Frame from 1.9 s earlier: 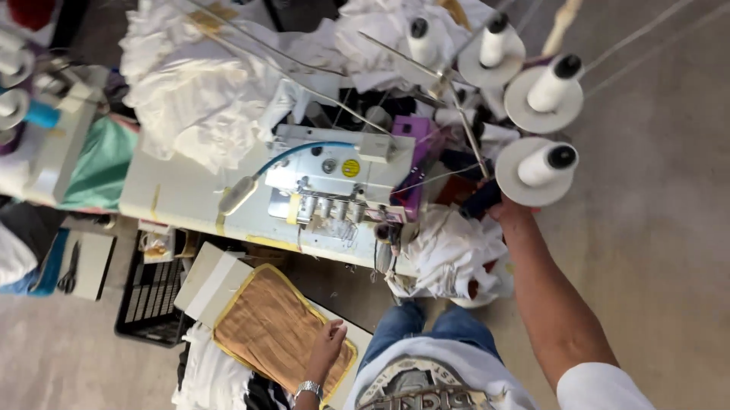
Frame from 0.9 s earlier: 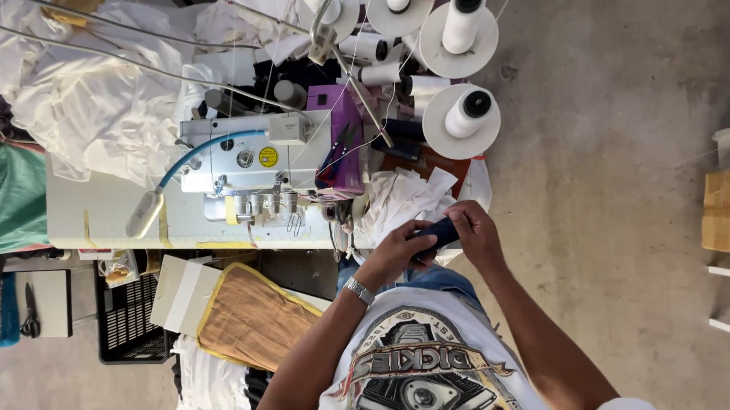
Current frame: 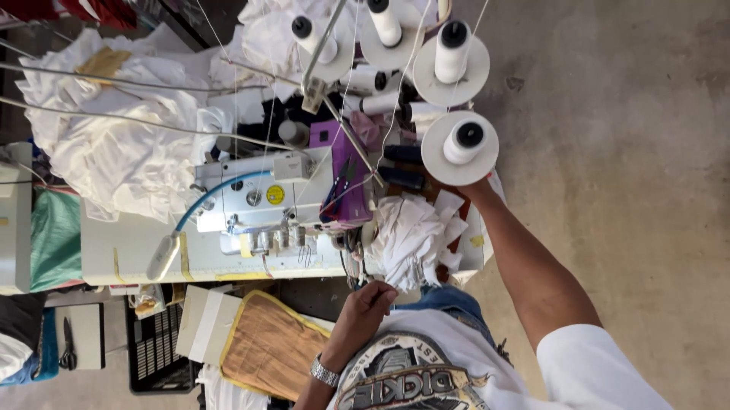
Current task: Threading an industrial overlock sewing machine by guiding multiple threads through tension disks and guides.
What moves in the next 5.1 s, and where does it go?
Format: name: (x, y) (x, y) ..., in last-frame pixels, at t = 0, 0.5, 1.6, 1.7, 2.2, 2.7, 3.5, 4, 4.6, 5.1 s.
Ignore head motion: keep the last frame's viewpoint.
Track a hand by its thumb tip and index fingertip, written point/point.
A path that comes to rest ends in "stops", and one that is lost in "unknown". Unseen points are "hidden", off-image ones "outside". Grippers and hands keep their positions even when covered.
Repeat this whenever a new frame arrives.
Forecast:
navy thread spool: (401, 178) (401, 178) (401, 178) (401, 178) (401, 178) (401, 178) (401, 178) (401, 178) (412, 217) (645, 217)
thread snips with dark red handle: (339, 189) (339, 189) (441, 243) (477, 260) (547, 123) (467, 90) (501, 45) (391, 221) (399, 222) (399, 222)
left hand: (393, 293)/(395, 301) (387, 284)/(390, 287) (406, 184)/(413, 189) (411, 129)/(417, 119) (405, 106)/(411, 100) (380, 140)/(387, 137) (370, 171)/(376, 172) (371, 179)/(381, 182) (374, 203)/(384, 201) (430, 235)/(432, 237)
right hand: (442, 155)/(454, 134) (499, 180)/(506, 166) (436, 233)/(436, 240) (476, 247)/(474, 249) (537, 136)/(545, 114) (474, 101)/(475, 91) (492, 60)/(500, 39) (393, 228)/(392, 215) (424, 228)/(418, 204) (685, 215)/(622, 178)

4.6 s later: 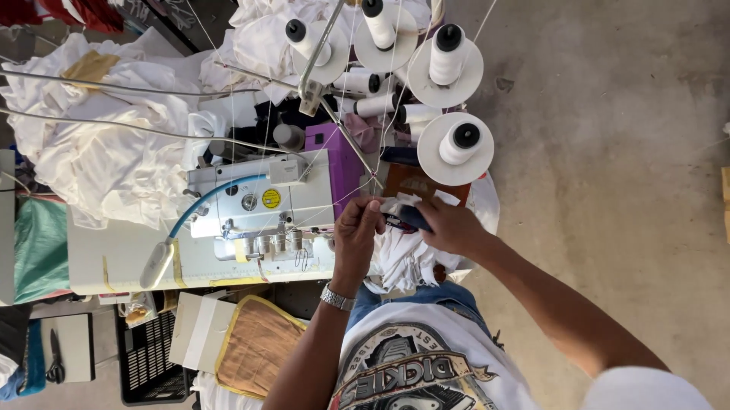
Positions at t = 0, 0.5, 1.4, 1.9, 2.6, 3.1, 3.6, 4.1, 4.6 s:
navy thread spool: (411, 216) (638, 211) (558, 255) (547, 240) outside (444, 7) stops
left hand: (373, 203)/(382, 201) (428, 235)/(430, 236) (534, 245)/(535, 242) (399, 248)/(406, 256) (462, 279)/(469, 277) (501, 263)/(503, 266) (511, 260)/(524, 260) (498, 253)/(510, 246) (508, 234)/(516, 225)
right hand: (422, 227)/(415, 204) (680, 209)/(618, 174) (599, 248)/(532, 215) (527, 273)/(529, 216) (455, 3)/outside (456, 36)/outside outside (600, 268)/(573, 263) (612, 264)/(592, 229)

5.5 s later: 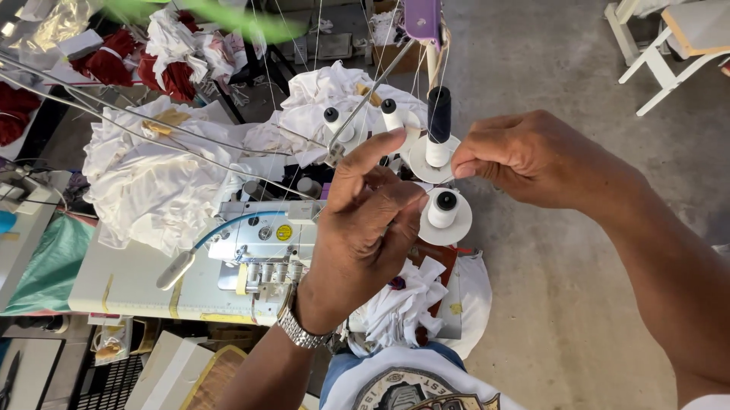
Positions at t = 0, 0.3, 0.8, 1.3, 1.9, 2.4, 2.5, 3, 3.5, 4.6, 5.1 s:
thread snips with dark red handle: (395, 282) (395, 282) (395, 282) (395, 282) (395, 282) (395, 282) (395, 282) (395, 282) (395, 282) (407, 265) (401, 223)
left hand: (419, 198)/(423, 199) (383, 224)/(387, 222) (442, 178)/(455, 170) (417, 154)/(419, 169) (451, 183)/(443, 161) (451, 217)/(440, 181) (463, 185)/(453, 153) (483, 288)/(483, 292) (376, 333)/(374, 321) (379, 124)/(361, 108) (347, 134)/(353, 134)
right hand: (460, 168)/(459, 170) (473, 160)/(471, 161) (457, 165)/(440, 162) (473, 154)/(470, 154) (481, 148)/(484, 155) (483, 135)/(485, 139) (481, 138)/(483, 141) (507, 120)/(509, 134) (506, 243)/(509, 250) (405, 271)/(407, 260) (393, 230)/(398, 225)

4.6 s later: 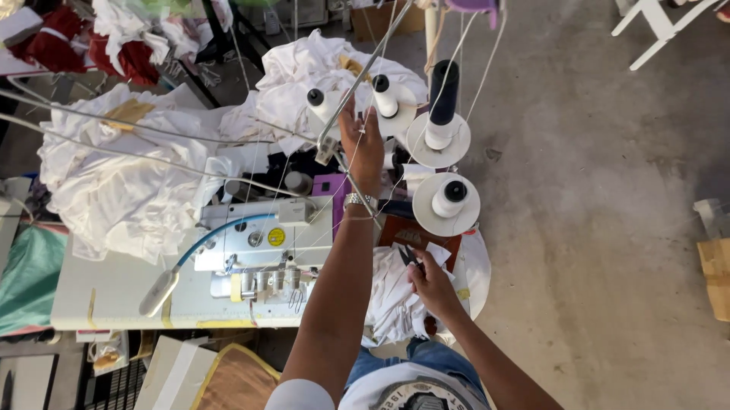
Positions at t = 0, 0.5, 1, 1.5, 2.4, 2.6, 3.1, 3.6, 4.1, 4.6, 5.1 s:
navy thread spool: (396, 208) (396, 208) (396, 208) (396, 208) (396, 208) (396, 208) (396, 208) (387, 207) (417, 212) (394, 179) (379, 188)
thread snips with dark red handle: (412, 261) (405, 215) (379, 150) (370, 127) (312, 87) (312, 87) (382, 252) (381, 260) stops
left hand: (371, 109)/(349, 91) (336, 124)/(343, 122) (321, 156)/(330, 161) (329, 163)/(335, 176) (330, 187)/(336, 192) (329, 189)/(335, 193) (331, 190)/(336, 193) (340, 192)/(349, 194) (372, 197)/(384, 198) (369, 211)/(368, 209) (360, 205)/(363, 201)
right hand: (409, 266)/(410, 254) (394, 226)/(399, 219) (379, 163)/(385, 158) (370, 141)/(374, 133) (313, 95)/(318, 102) (312, 95)/(317, 101) (384, 250)/(386, 243) (388, 215)/(391, 203) (439, 191)/(391, 192) (393, 165)/(387, 163) (373, 184)/(373, 178)

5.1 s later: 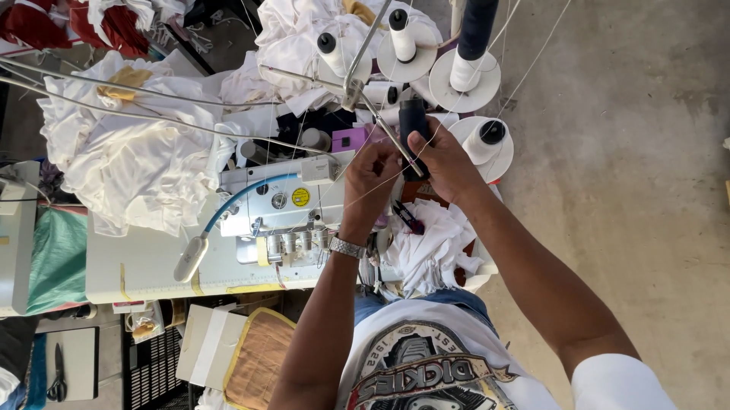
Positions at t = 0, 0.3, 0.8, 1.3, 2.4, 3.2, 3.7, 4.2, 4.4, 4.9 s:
navy thread spool: (414, 137) (414, 156) (407, 211) (410, 147) stops
left hand: (394, 157)/(397, 153) (376, 148)/(377, 147) (320, 121)/(321, 120) (329, 131)/(330, 130) (370, 146)/(382, 151) (416, 207)/(412, 189) (388, 147)/(395, 150) (396, 117)/(402, 112) (380, 106)/(385, 108) (391, 107)/(385, 98)
right hand: (409, 132)/(405, 127) (424, 135)/(400, 144) (402, 225)/(397, 199) (401, 154)/(405, 134) (375, 132)/(354, 130) (400, 113)/(419, 116) (407, 108)/(421, 114) (397, 93)/(402, 103) (391, 107)/(394, 112) (390, 108)/(394, 109)

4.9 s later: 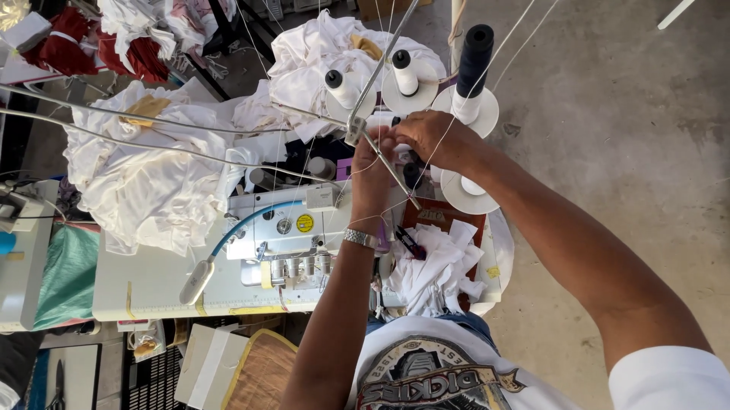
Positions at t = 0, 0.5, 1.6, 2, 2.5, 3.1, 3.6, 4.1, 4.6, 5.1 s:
thread snips with dark red handle: (411, 244) (411, 244) (411, 244) (411, 244) (411, 244) (404, 234) (422, 214) (379, 176) (438, 231) (438, 231)
left hand: (395, 139)/(390, 131) (440, 252)/(434, 223) (409, 232)/(413, 218) (414, 258)/(414, 241) (370, 194)/(368, 178) (341, 178)/(351, 171) (342, 179)/(351, 173) (344, 179)/(353, 174) (343, 182)/(351, 180) (351, 184)/(360, 182)
right hand: (395, 140)/(398, 140) (398, 117)/(417, 125) (378, 174)/(385, 188) (302, 58)/(312, 19) (353, 154)/(348, 148) (405, 240)/(410, 233) (425, 220)/(423, 206) (380, 181)/(378, 164) (453, 202)/(463, 194) (494, 163)/(505, 164)

